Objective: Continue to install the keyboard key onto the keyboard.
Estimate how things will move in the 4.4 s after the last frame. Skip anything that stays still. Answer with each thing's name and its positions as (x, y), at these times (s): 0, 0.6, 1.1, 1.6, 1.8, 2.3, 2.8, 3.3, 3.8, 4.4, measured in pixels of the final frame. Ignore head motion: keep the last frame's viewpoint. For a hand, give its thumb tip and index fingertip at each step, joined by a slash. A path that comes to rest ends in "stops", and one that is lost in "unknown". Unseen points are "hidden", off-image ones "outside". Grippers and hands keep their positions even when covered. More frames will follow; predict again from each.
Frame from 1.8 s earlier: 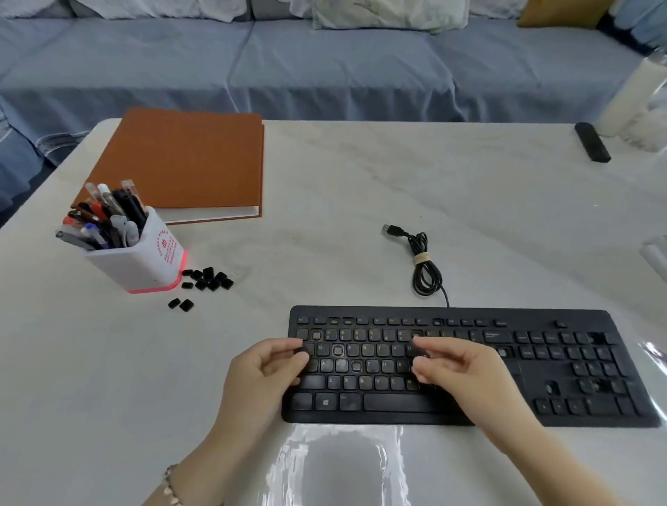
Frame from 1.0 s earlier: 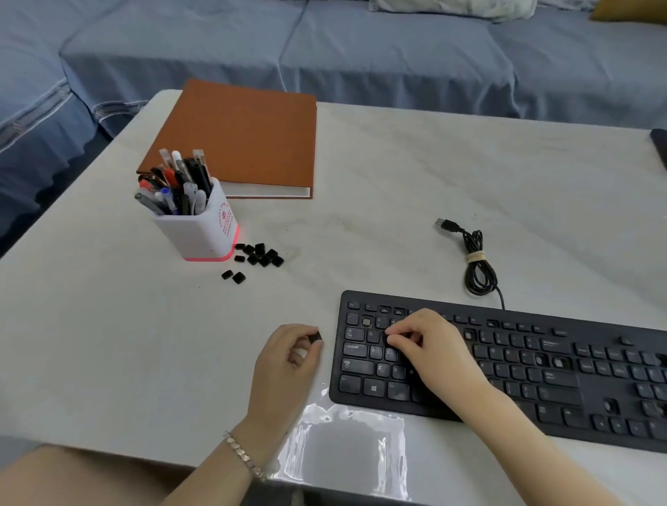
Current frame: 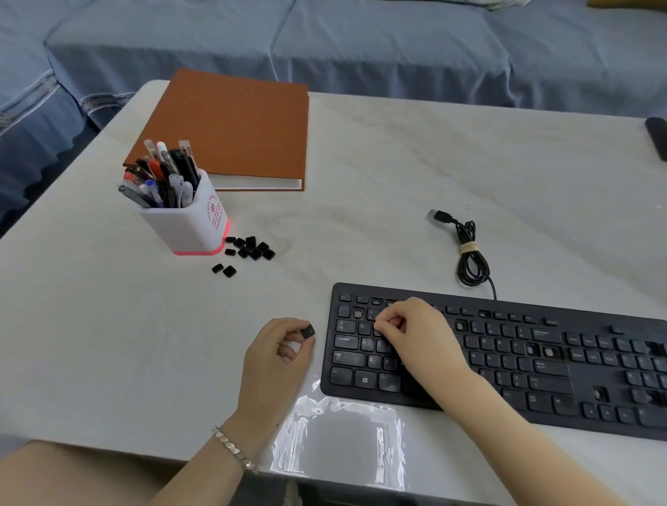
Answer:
black square symbol keycap: (307, 332) (307, 332) (307, 330) (321, 316) (370, 324) (563, 344) outside outside (661, 345) (656, 348)
left hand: (312, 340)/(316, 327) (312, 340)/(317, 329) (312, 338)/(315, 327) (326, 325)/(323, 311) (373, 336)/(375, 318) (474, 336)/(481, 315) (491, 327)/(473, 308) stops
right hand: (377, 318)/(374, 327) (379, 328)/(380, 326) (382, 334)/(380, 321) (384, 336)/(373, 332) (388, 330)/(385, 324) (547, 348)/(547, 332) (664, 358)/(664, 343) outside (662, 352)/(654, 333) (650, 353)/(643, 338)

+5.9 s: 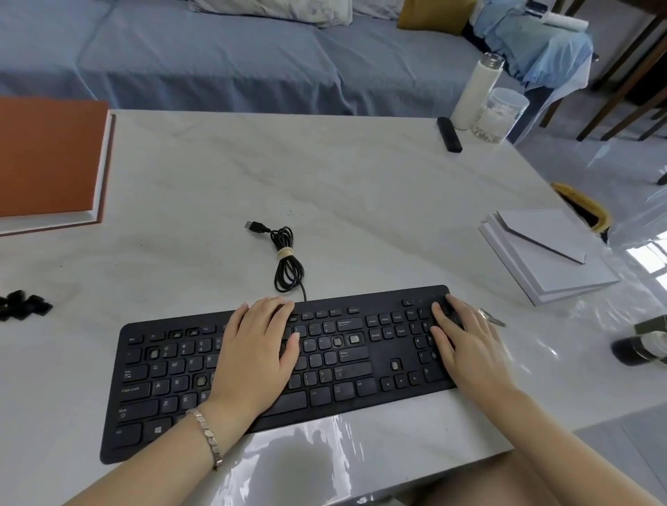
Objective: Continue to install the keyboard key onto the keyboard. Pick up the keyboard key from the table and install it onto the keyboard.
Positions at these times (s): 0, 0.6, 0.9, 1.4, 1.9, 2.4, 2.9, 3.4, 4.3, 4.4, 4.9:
small black function keycap: outside outside outside outside outside outside (133, 363) (153, 377) hidden hidden hidden
black square bracket keycap: outside outside outside outside outside (48, 348) (181, 348) (253, 383) (351, 335) (348, 335) (343, 338)
left hand: (293, 332)/(288, 314) (55, 361)/(63, 335) outside outside outside outside (139, 370)/(152, 348) (164, 380)/(172, 363) (207, 351)/(221, 340) stops
right hand: (436, 327)/(434, 318) (175, 330)/(174, 327) (115, 341)/(116, 337) (16, 348)/(7, 343) (21, 358)/(6, 356) (64, 361)/(48, 337) (187, 367)/(180, 330) (245, 399)/(250, 378) (348, 336)/(344, 320) (343, 339)/(343, 321) (341, 346)/(335, 334)

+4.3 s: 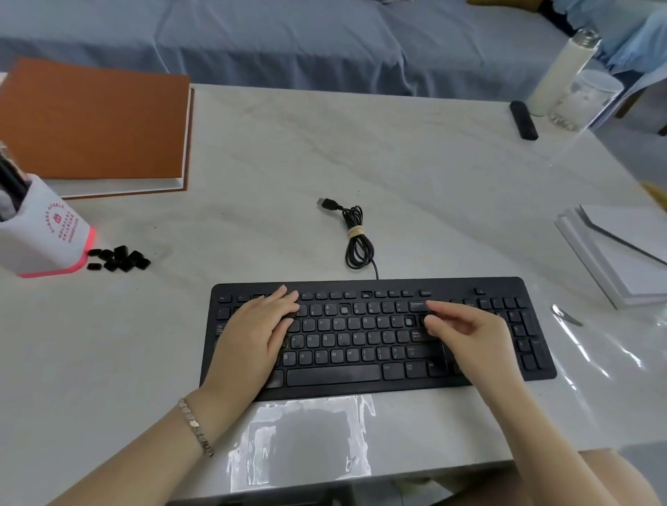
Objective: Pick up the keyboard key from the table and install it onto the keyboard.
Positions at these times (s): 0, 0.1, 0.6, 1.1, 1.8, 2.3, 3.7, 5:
black square bracket keycap: (430, 316) (427, 315) (418, 319) (411, 320) (411, 319) (401, 320) hidden hidden
left hand: (290, 316)/(299, 309) (290, 316)/(299, 309) (290, 317)/(299, 308) (289, 316)/(298, 309) (291, 317)/(300, 310) (267, 310)/(272, 296) (262, 301)/(263, 289) (262, 301)/(265, 292)
right hand: (425, 318)/(422, 301) (419, 319)/(421, 302) (413, 327)/(410, 314) (406, 324)/(402, 311) (416, 326)/(410, 312) (397, 311)/(393, 306) (348, 288)/(352, 280) (348, 288)/(351, 281)

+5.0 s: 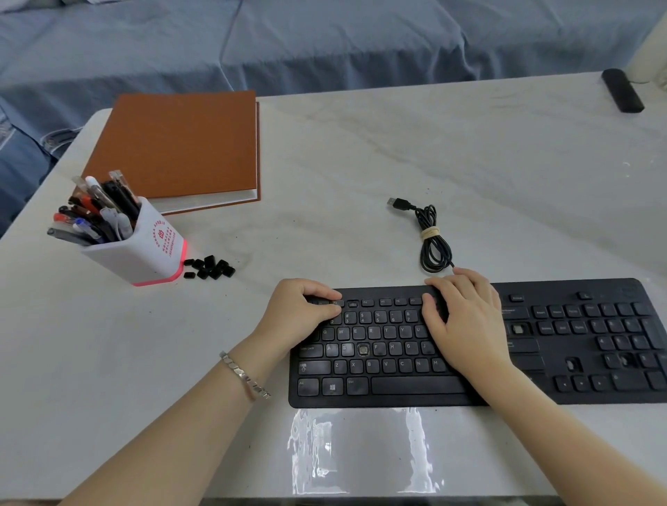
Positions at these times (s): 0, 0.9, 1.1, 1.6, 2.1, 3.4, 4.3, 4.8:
left hand: (340, 307)/(343, 298) (344, 293)/(319, 270) (343, 293)/(314, 267) (341, 300)/(340, 290) (340, 302)/(337, 297) (338, 299)/(341, 296) (332, 309)/(334, 316) (204, 281)/(199, 259)
right hand: (428, 293)/(429, 284) (428, 293)/(430, 284) (427, 293)/(429, 284) (428, 292)/(429, 283) (428, 292)/(429, 283) (428, 293)/(430, 283) (429, 294)/(430, 287) (329, 288)/(321, 269)

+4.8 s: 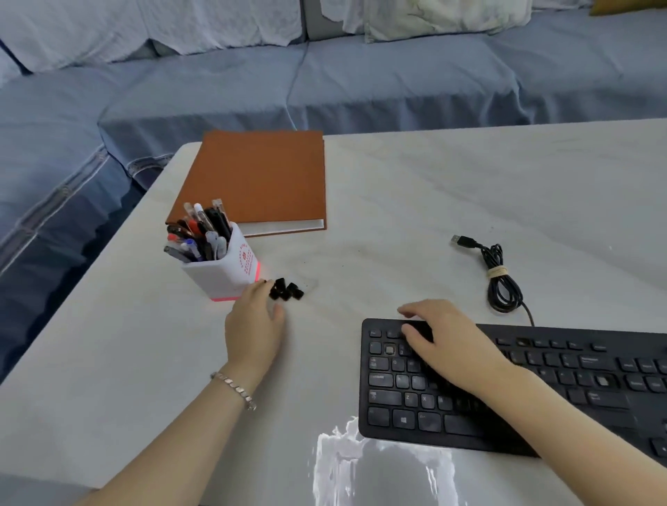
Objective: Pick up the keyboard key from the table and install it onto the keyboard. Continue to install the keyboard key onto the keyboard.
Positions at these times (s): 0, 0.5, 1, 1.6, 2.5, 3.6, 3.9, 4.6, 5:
black square letter keycap: hidden (278, 309) (263, 308) (317, 327) (391, 370) (394, 377) (393, 378) (419, 369) (416, 359)
black square number keycap: hidden (294, 292) (296, 305) (373, 325) (520, 399) (508, 354) (510, 355) (518, 358) (520, 365)
left hand: (276, 301)/(272, 281) (274, 310)/(272, 298) (262, 311)/(260, 304) (319, 333)/(324, 312) (399, 373)/(414, 363) (400, 377)/(413, 365) (401, 379)/(413, 367) (448, 393)/(437, 366) (423, 368)/(438, 349)
right hand: (399, 318)/(389, 299) (306, 301)/(295, 291) (295, 303)/(293, 300) (370, 343)/(363, 312) (485, 419)/(499, 398) (495, 359)/(493, 347) (498, 353)/(492, 344) (504, 360)/(494, 354) (470, 371)/(455, 357)

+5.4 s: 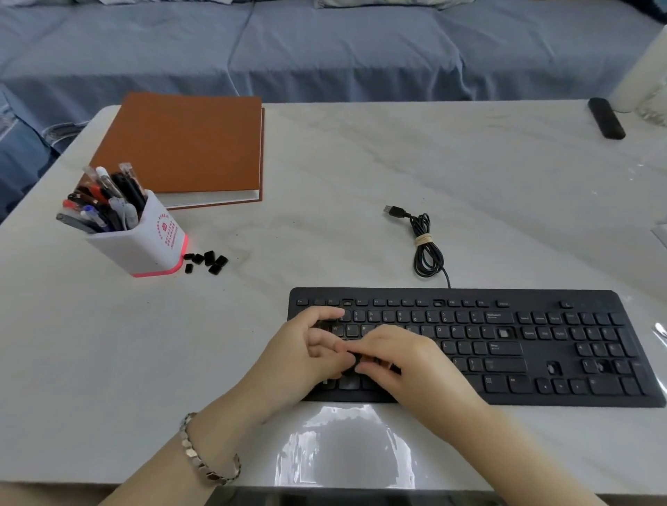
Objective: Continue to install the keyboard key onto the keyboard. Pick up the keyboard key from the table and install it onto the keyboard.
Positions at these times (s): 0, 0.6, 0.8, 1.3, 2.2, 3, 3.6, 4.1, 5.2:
black square letter keycap: (353, 359) (359, 346) (359, 345) (357, 347) (357, 346) (359, 347) hidden hidden hidden
long black keycap: (218, 265) (218, 265) (218, 265) (218, 265) (218, 265) (218, 265) (228, 278) (211, 318) (225, 312)
black square keycap: hidden hidden hidden hidden hidden hidden hidden (241, 302) (286, 309)
bunch of loose black keycaps: (198, 260) (198, 260) (198, 260) (198, 260) (198, 260) (198, 260) (215, 272) (198, 346) hidden
left hand: (354, 357)/(348, 310) (309, 328)/(300, 297) (316, 332)/(297, 295) (345, 337)/(303, 301) (364, 331)/(287, 289) (242, 295)/(238, 273) (223, 284)/(234, 279) (217, 324)/(215, 319) (223, 318)/(227, 306)
right hand: (355, 364)/(330, 343) (349, 350)/(349, 337) (349, 348)/(350, 334) (345, 355)/(349, 341) (409, 302)/(408, 290) (394, 304)/(387, 289) (316, 292)/(304, 290) (252, 312)/(237, 303) (291, 301)/(275, 295)

